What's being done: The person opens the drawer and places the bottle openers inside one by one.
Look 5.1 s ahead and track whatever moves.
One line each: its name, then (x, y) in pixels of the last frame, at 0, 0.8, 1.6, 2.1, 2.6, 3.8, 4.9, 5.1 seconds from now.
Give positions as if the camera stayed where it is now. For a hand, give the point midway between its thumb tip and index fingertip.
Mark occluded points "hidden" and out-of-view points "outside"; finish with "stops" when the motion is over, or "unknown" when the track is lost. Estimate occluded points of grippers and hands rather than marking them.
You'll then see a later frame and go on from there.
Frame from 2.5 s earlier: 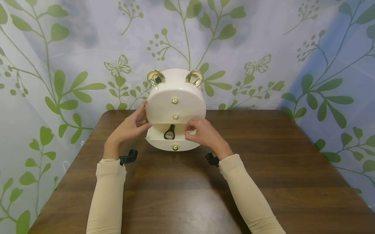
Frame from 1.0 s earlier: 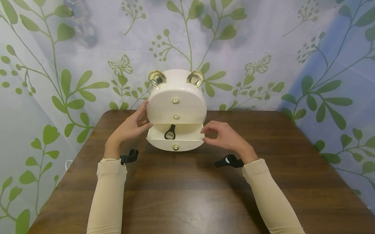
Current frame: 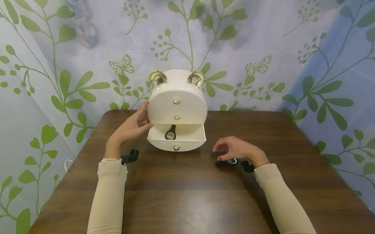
black bottle opener with silver insert: (227, 162) (226, 160) (227, 161) (223, 153) (213, 139) (193, 138) (178, 143) (178, 143)
left hand: (153, 113) (152, 113) (154, 117) (153, 117) (153, 115) (155, 120) stops
right hand: (219, 157) (219, 162) (219, 161) (214, 152) (206, 137) (187, 132) (189, 138) (190, 139)

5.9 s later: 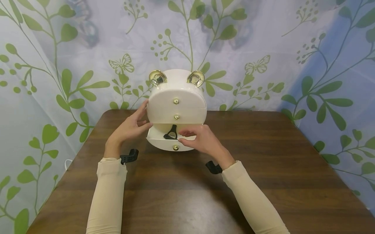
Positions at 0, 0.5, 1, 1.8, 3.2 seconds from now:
cream drawer with gold knob: (176, 139) (176, 139) (176, 139) (177, 137) (176, 128)
right hand: (181, 138) (180, 148) (179, 154) (181, 145) (180, 132)

